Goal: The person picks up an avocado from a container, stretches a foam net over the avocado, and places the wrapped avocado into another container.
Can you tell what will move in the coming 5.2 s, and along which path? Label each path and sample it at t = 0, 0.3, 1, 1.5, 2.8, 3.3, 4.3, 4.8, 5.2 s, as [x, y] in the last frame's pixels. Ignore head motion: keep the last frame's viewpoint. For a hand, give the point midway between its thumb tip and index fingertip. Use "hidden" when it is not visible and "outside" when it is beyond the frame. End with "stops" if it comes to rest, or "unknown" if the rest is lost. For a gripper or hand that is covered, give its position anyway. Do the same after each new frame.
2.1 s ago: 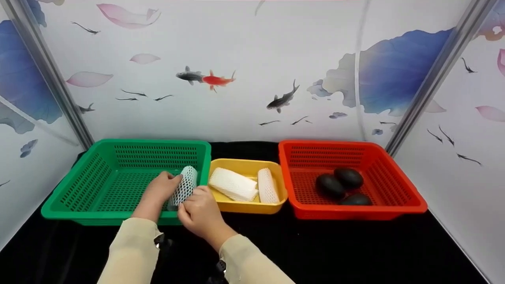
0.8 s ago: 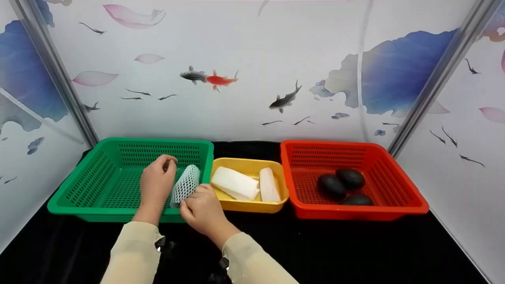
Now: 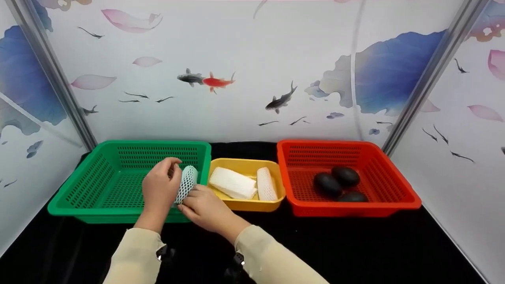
dark avocado: [353, 197] [353, 197] [353, 197] [353, 197] [353, 197] [353, 197] [353, 197] [338, 197] [336, 197]
left hand: [184, 164] [191, 165] [221, 171] [247, 178] [301, 201] [314, 205] stops
right hand: [188, 208] [194, 207] [229, 201] [257, 197] [321, 191] [336, 189] [348, 191] [345, 196] [342, 197]

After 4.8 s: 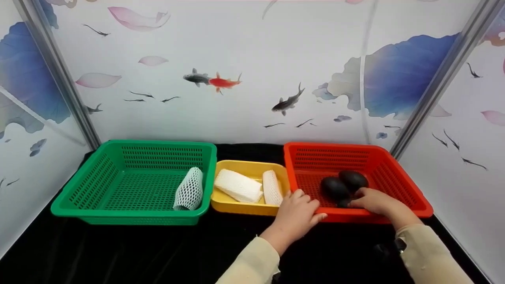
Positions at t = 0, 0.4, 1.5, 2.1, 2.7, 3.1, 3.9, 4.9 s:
dark avocado: [348, 203] [346, 203] [349, 190] [344, 187] [323, 186] [305, 189] [272, 203] [256, 220]
left hand: [324, 212] [324, 212] [324, 211] [316, 202] [298, 197] [286, 199] [263, 200] [250, 218]
right hand: [353, 201] [351, 203] [349, 191] [346, 186] [322, 185] [307, 190] [276, 203] [264, 222]

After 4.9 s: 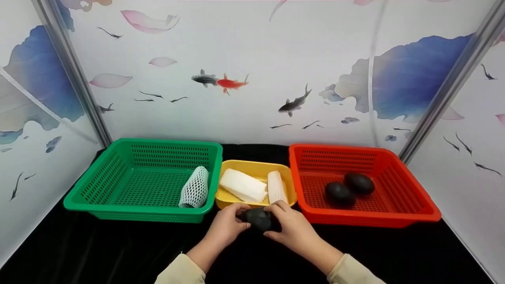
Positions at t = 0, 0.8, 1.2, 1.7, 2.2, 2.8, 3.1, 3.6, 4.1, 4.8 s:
left hand: [254, 218] [252, 216] [252, 213] [257, 207] [268, 198] [281, 198] [288, 198] [285, 197] [279, 193] [275, 186]
right hand: [268, 222] [265, 223] [266, 222] [270, 217] [282, 209] [294, 202] [294, 202] [295, 202] [295, 202] [288, 199]

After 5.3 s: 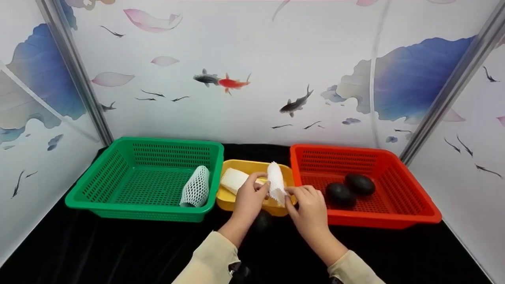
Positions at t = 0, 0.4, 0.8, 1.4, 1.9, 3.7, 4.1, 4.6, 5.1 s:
dark avocado: [262, 221] [262, 221] [262, 221] [262, 221] [262, 221] hidden [269, 229] [270, 232] [277, 228]
white foam net sleeve: [276, 184] [273, 180] [263, 182] [252, 185] [240, 187] [258, 202] [253, 199] [249, 191] [241, 185]
left hand: [273, 179] [263, 174] [261, 173] [251, 174] [236, 174] [266, 186] [260, 183] [254, 176] [245, 171]
right hand: [290, 193] [290, 192] [286, 193] [280, 197] [275, 210] [258, 216] [265, 226] [274, 230] [284, 227]

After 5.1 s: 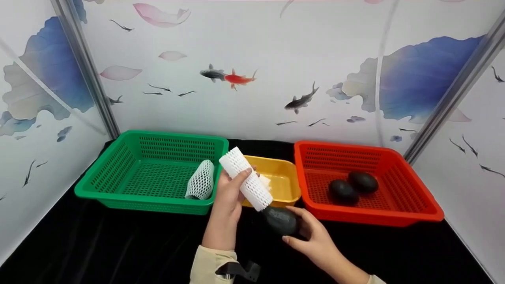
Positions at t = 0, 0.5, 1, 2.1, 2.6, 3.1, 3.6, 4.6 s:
dark avocado: [281, 221] [285, 214] [281, 206] [275, 207] [278, 204] [280, 204] [281, 201] [282, 196]
white foam net sleeve: [246, 179] [252, 181] [252, 174] [256, 170] [263, 171] [270, 174] [275, 175] [278, 177]
left hand: [250, 166] [254, 167] [266, 173] [271, 178] [278, 181] [283, 185] [286, 186] [287, 180]
right hand: [287, 221] [291, 215] [290, 208] [286, 206] [289, 204] stops

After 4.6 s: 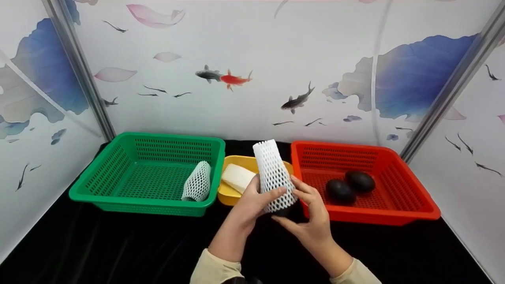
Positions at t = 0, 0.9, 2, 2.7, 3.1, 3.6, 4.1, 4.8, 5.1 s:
dark avocado: [278, 196] [273, 199] [273, 190] [272, 188] [269, 186] [250, 181] [220, 180] [188, 170] [183, 165]
white foam net sleeve: [274, 177] [268, 179] [271, 179] [272, 179] [268, 179] [250, 174] [220, 173] [188, 165] [183, 160]
left hand: [283, 180] [277, 178] [279, 177] [279, 177] [276, 177] [256, 173] [226, 171] [194, 166] [188, 162]
right hand: [287, 203] [281, 203] [287, 200] [287, 199] [285, 198] [267, 198] [243, 204] [208, 208] [201, 207]

